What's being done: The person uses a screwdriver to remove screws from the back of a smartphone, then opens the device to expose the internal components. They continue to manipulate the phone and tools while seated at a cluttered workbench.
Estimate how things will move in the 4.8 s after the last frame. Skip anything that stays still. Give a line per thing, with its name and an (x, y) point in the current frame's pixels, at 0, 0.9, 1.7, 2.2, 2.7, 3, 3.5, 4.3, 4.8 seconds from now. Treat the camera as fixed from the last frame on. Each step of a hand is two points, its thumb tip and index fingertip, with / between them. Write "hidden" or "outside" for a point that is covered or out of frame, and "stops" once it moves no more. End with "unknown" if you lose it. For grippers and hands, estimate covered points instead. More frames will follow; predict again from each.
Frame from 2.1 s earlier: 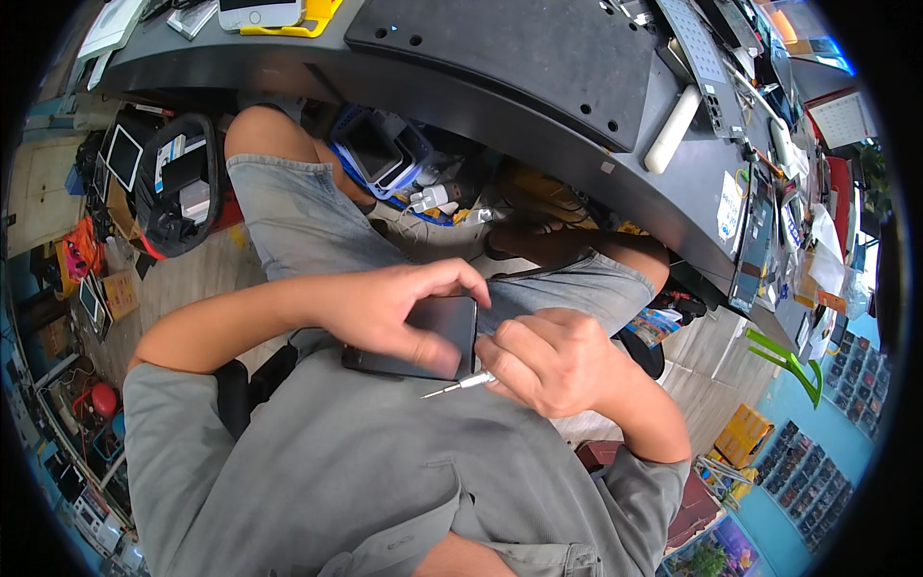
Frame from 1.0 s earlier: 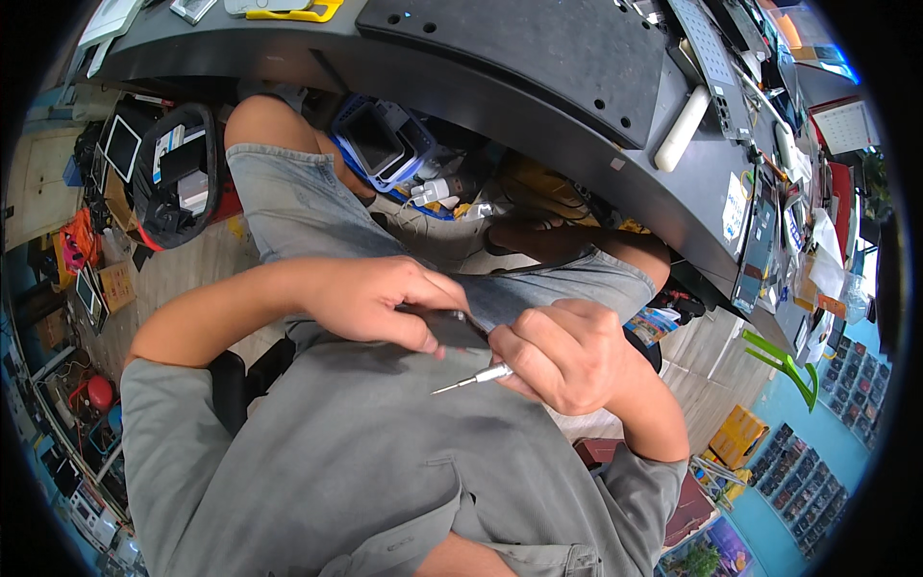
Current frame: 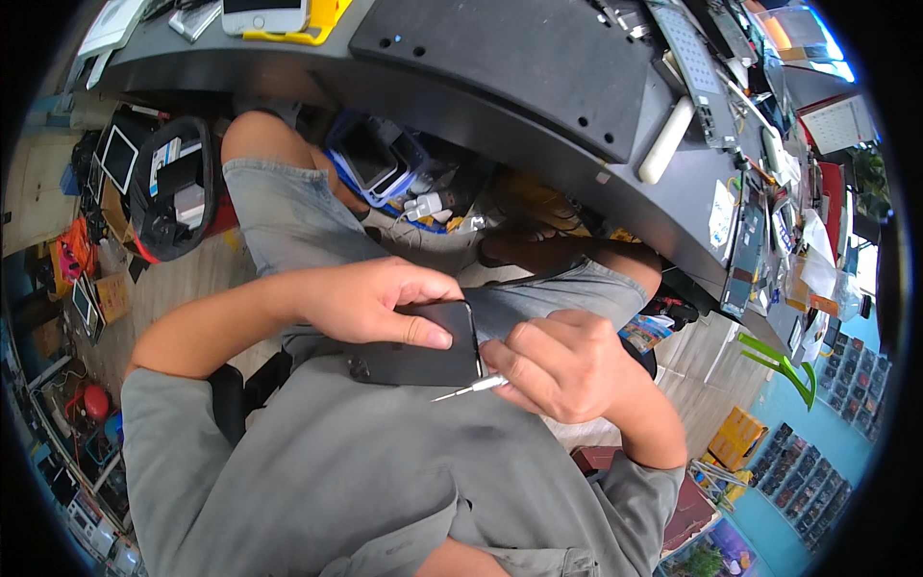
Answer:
black smartphone with cracked screen: (415, 346) (401, 343) (392, 335) (388, 309) (380, 306) (374, 298) (374, 297) (398, 309) (419, 298)
silver precision screwdriver: (483, 385) (663, 86) (682, 90) (732, 191) (715, 164) (720, 190) stops
left hand: (447, 347)/(455, 336) (435, 352)/(426, 329) (425, 344)/(414, 323) (417, 294)/(403, 290) (404, 283)/(392, 288) (398, 269)/(382, 278) (378, 203)/(394, 231) (378, 234)/(434, 248) (403, 210)/(476, 272)
right hand: (503, 377)/(497, 348) (657, 109)/(668, 118) (679, 108)/(695, 103) (709, 216)/(736, 193) (687, 176)/(703, 179) (686, 195)/(723, 188) (355, 351)/(366, 270) (383, 304)/(418, 250) (499, 285)/(570, 243)

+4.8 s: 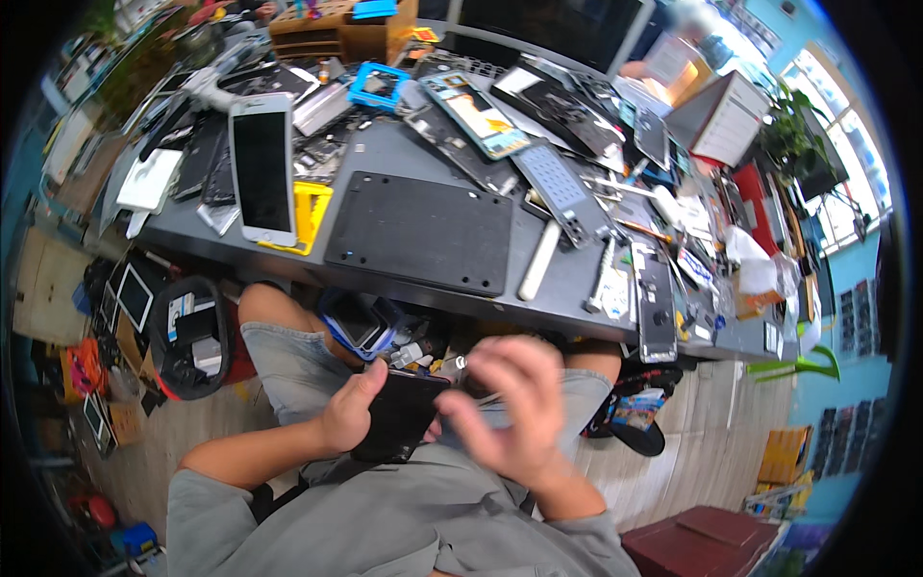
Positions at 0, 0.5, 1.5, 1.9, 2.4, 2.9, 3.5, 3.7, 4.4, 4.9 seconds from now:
black smartphone with cracked screen: (398, 415) (384, 414) (437, 253) (382, 305) (434, 399) (469, 437) (481, 439) (483, 439) (469, 430) (468, 431)
gray phone back panel with pale blue grid label: (562, 190) (556, 185) (683, 202) (683, 211) stops
left hand: (377, 356)/(440, 393) (380, 365)/(423, 396) (461, 223)/(451, 201) (377, 221)/(380, 253) (434, 353)/(434, 376) (485, 405)/(473, 412) (498, 412)/(488, 417) (498, 415)/(488, 418) (490, 407)/(476, 410) (487, 408)/(475, 410)
right hand: (444, 394)/(477, 355) (553, 229)/(592, 190) (698, 233)/(714, 211) (680, 225)/(704, 211) (698, 249)/(703, 244) (713, 303)/(718, 296) (696, 307)/(702, 301) (680, 276)/(688, 267) (657, 246)/(661, 239) (631, 227)/(640, 222)

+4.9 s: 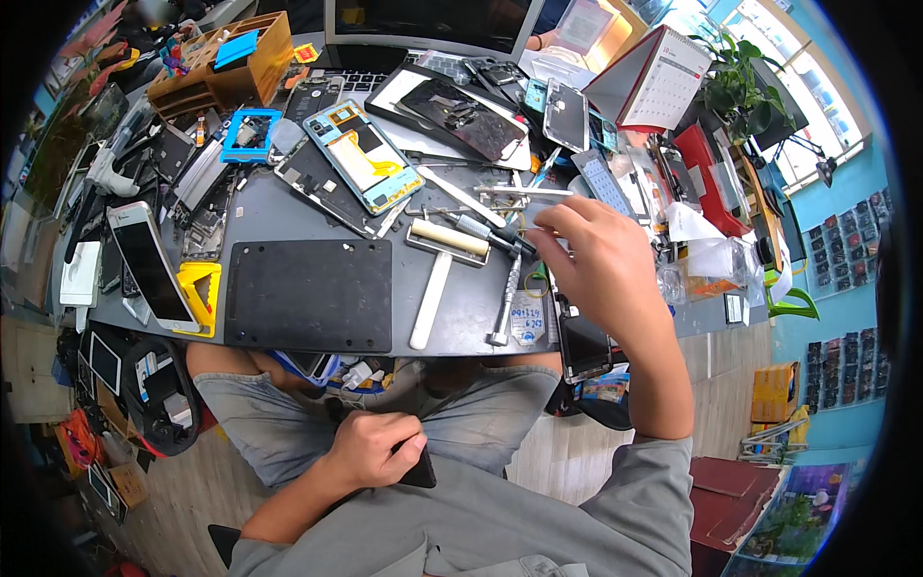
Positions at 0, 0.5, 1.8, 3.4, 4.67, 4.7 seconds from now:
black smartphone with cracked screen: (408, 462) (408, 459) (402, 454) (422, 458) (375, 444) (375, 446)
left hand: (422, 437)/(412, 439) (416, 434)/(407, 437) (412, 423)/(404, 429) (433, 430)/(419, 434) (364, 410)/(359, 424) (359, 414)/(356, 427)
right hand: (543, 236)/(552, 228) (605, 268)/(618, 266) (571, 373)/(610, 324) (738, 298)/(736, 296) (598, 424)/(604, 406) (560, 437)/(564, 420)

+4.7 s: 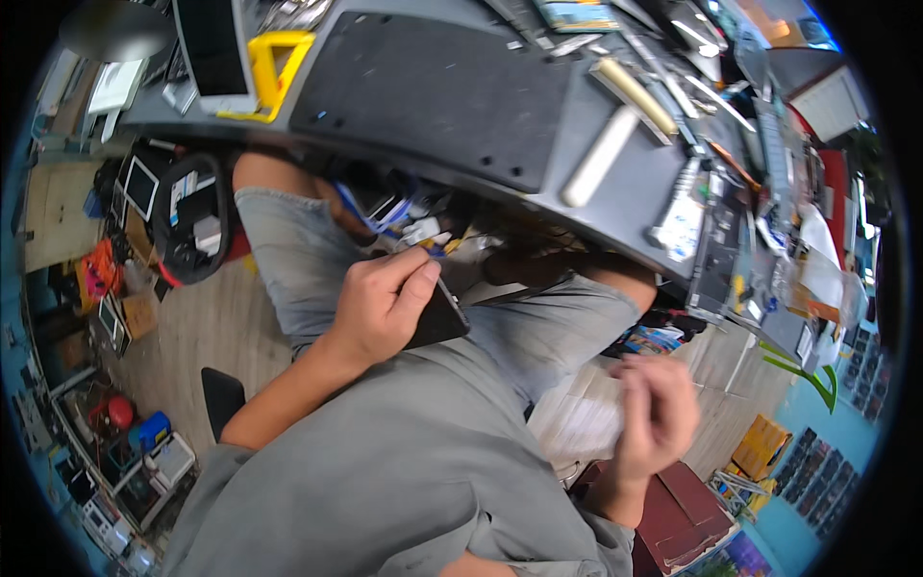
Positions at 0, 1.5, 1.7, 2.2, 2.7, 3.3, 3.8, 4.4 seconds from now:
black smartphone with cracked screen: (436, 313) (379, 320) (383, 320) (387, 325) (380, 322) (386, 322) (387, 323) (371, 327)
small thin metal pry blade: hidden (391, 305) (392, 305) hidden hidden (400, 312) (392, 316) (383, 321)
left hand: (431, 268)/(419, 283) (365, 293)/(369, 300) (368, 295)/(372, 301) (372, 303)/(378, 308) (385, 303)/(377, 303) (362, 301)/(375, 301) (366, 306)/(376, 304) (371, 323)/(366, 312)
right hand: (646, 374)/(660, 357) (413, 335)/(392, 304) (413, 339)/(394, 308) (409, 339)/(399, 311) (420, 357)/(398, 307) (419, 346)/(407, 317) (416, 340)/(407, 319) (418, 353)/(391, 322)

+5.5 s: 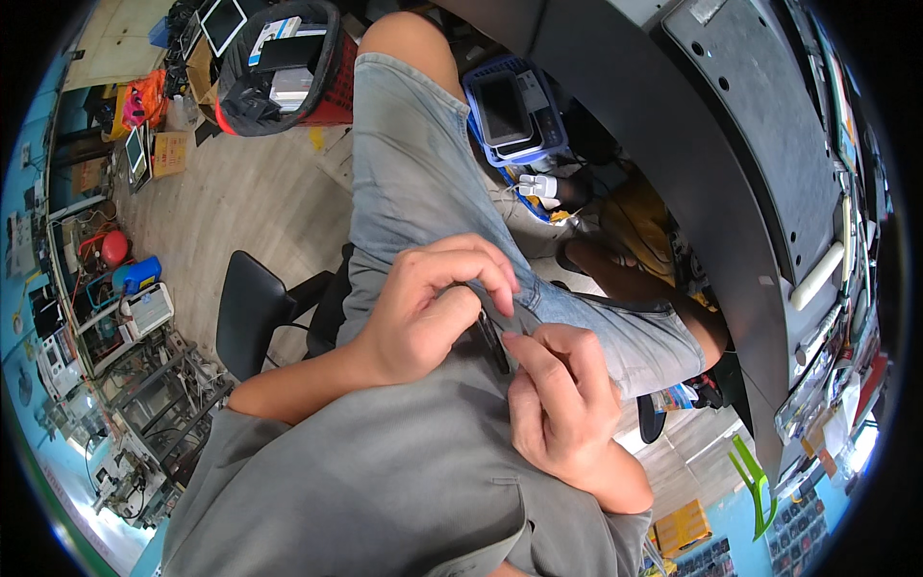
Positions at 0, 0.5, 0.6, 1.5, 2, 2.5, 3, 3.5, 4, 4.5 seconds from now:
black smartphone with cracked screen: (490, 335) (490, 345) (489, 343) (483, 276) (477, 271) (485, 256) (481, 247) (490, 247) (521, 256) (517, 241)
left hand: (458, 317)/(497, 304) (468, 333)/(507, 263) (466, 328)/(505, 259) (491, 308)/(496, 232) (489, 315)/(492, 223) (509, 310)/(498, 284) (496, 289)/(507, 294) (481, 274)/(503, 227) (428, 259)/(408, 124) (234, 144)/outside
right hand: (515, 369)/(512, 334) (496, 369)/(493, 336) (493, 363)/(492, 329) (512, 301)/(509, 255) (498, 288)/(499, 247) (493, 266)/(495, 225) (493, 257)/(496, 221) (513, 246)/(514, 212) (582, 285)/(575, 249) (581, 338)/(611, 270)

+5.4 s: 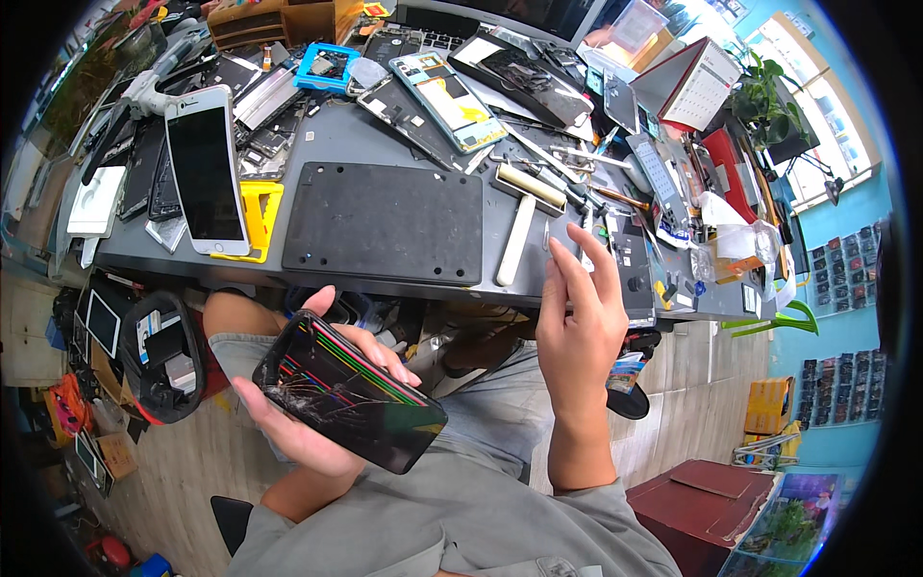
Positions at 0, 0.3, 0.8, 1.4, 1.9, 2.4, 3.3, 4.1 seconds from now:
black smartphone with cracked screen: (350, 392) (330, 382) (331, 382) (338, 379) (346, 367) (350, 362) (339, 352) (329, 358)
left hand: (215, 381)/(326, 283) (197, 401)/(297, 285) (196, 419)/(297, 292) (217, 385)/(329, 284) (226, 351)/(349, 286) (240, 349)/(330, 282) (232, 345)/(301, 282) (221, 341)/(291, 270)
right hand: (554, 270)/(557, 243) (413, 435)/(431, 352) (393, 445)/(410, 360) (450, 443)/(442, 362) (501, 407)/(454, 361) (501, 394)/(452, 370) (502, 336)/(504, 306) (617, 240)/(628, 217)

